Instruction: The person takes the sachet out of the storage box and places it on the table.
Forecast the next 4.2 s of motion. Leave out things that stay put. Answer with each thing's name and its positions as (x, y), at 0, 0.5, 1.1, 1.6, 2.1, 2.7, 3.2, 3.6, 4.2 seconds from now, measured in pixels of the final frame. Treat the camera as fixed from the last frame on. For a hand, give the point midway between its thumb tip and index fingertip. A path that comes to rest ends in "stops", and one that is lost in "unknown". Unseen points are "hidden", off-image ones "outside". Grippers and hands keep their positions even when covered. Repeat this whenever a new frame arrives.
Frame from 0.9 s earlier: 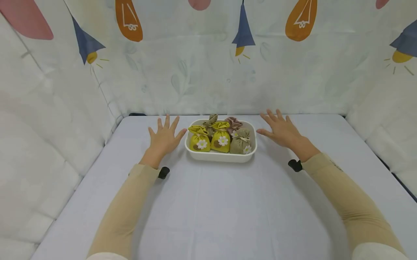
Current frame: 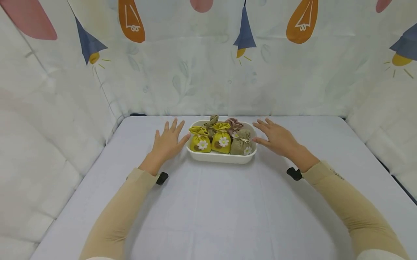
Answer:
left hand: (179, 128) (181, 132) (185, 138) (186, 141) (186, 141) unknown
right hand: (248, 132) (246, 135) (244, 135) (242, 134) (241, 138) (240, 138) (240, 136) (238, 134) (238, 140)

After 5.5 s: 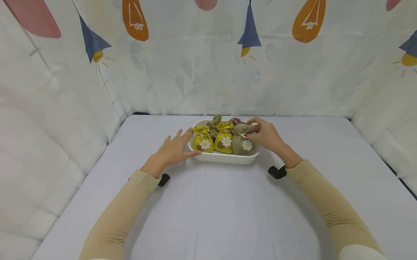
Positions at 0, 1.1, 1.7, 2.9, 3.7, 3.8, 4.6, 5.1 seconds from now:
beige drawstring sachet with white flower: (243, 142) (260, 128) (276, 128) (300, 131) (307, 133) (307, 133) (312, 130) (313, 131)
right hand: (242, 131) (263, 116) (279, 117) (306, 122) (313, 125) (313, 124) (317, 123) (322, 125)

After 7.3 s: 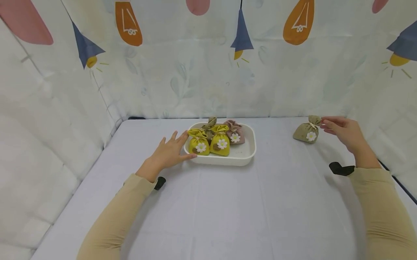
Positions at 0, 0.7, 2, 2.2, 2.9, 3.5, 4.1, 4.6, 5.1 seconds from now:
right hand: (319, 121) (296, 120) (240, 137) (235, 137) (224, 139) (221, 141) stops

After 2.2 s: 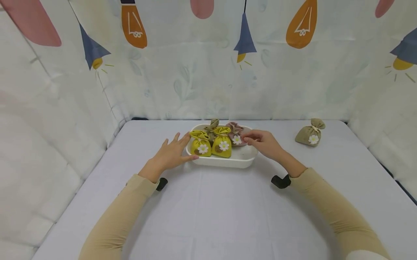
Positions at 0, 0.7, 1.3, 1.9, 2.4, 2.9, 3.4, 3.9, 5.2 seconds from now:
yellow drawstring sachet with white flower: (222, 144) (222, 144) (222, 144) (222, 145) (222, 145) (223, 143) (227, 141) (233, 141) (258, 133)
right hand: (237, 139) (226, 141) (223, 143) (220, 144) (220, 144) (221, 143) (226, 141) (232, 141) (260, 132)

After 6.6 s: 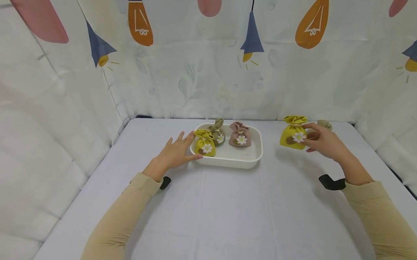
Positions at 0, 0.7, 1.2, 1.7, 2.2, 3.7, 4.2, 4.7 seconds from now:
yellow drawstring sachet with white flower: (294, 135) (316, 135) (326, 138) (335, 140) (345, 139) (342, 140) stops
right hand: (297, 134) (321, 135) (332, 140) (343, 142) (354, 141) (345, 138) unknown

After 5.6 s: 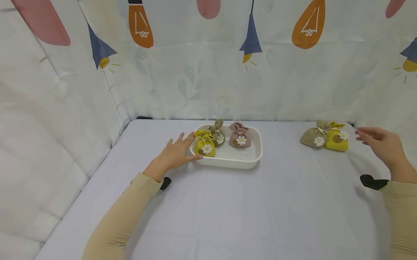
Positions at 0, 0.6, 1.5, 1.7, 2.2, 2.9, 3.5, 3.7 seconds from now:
right hand: (356, 130) (331, 124) (297, 126) (288, 127) (266, 132) (249, 134) (243, 134) (242, 134)

